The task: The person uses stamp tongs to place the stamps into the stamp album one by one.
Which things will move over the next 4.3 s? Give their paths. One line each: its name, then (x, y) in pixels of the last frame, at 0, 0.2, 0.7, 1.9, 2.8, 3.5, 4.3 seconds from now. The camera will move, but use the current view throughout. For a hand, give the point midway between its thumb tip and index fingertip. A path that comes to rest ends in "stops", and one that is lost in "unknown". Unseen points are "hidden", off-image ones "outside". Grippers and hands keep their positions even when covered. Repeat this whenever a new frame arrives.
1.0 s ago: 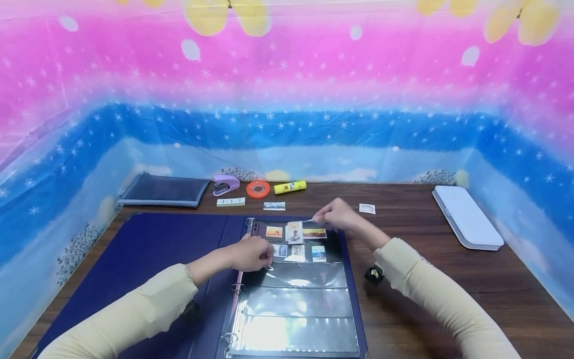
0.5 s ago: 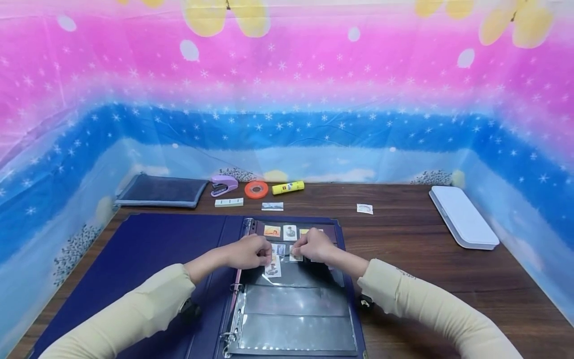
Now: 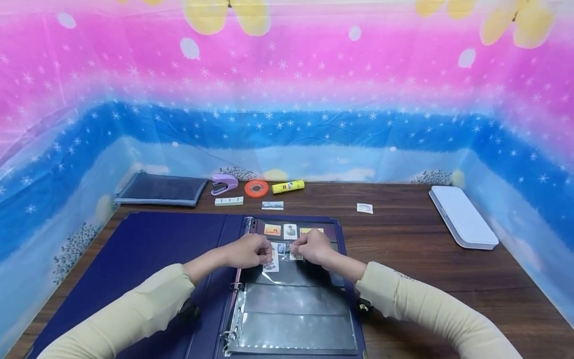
metal stamp tongs: (288, 252) (286, 255) (285, 256) (295, 199) (288, 201) (294, 189) (313, 234)
tall portrait stamp: (271, 261) (268, 266) (266, 270) stops
wide blue-grey landscape stamp: (273, 205) (273, 205) (273, 205) (273, 205) (273, 205) (276, 199) (297, 242)
right hand: (286, 246) (284, 250) (283, 252) (293, 197) (285, 199) (290, 188) (312, 227)

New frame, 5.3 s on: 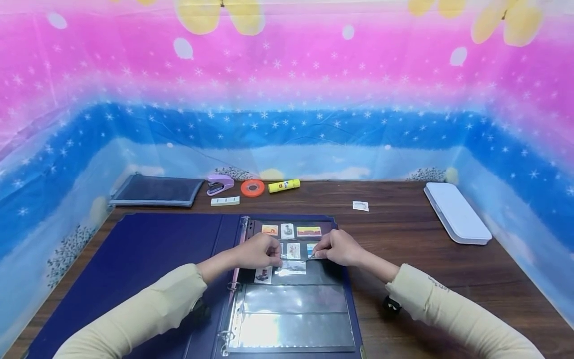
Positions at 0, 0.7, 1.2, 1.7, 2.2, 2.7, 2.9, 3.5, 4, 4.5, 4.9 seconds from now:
metal stamp tongs: (311, 258) (311, 261) (319, 247) (372, 200) (376, 205) (373, 206) (370, 203) (336, 229) (333, 253) stops
small white stamp: (361, 206) (361, 206) (361, 206) (361, 206) (361, 206) (358, 209) (355, 208) (322, 239) (320, 263) (319, 268) (320, 270)
left hand: (273, 259) (273, 259) (274, 260) (280, 261) (281, 260) (284, 261) (285, 261) (288, 260) stops
right hand: (308, 251) (306, 253) (316, 240) (364, 199) (370, 202) (367, 203) (365, 201) (332, 224) (329, 245) stops

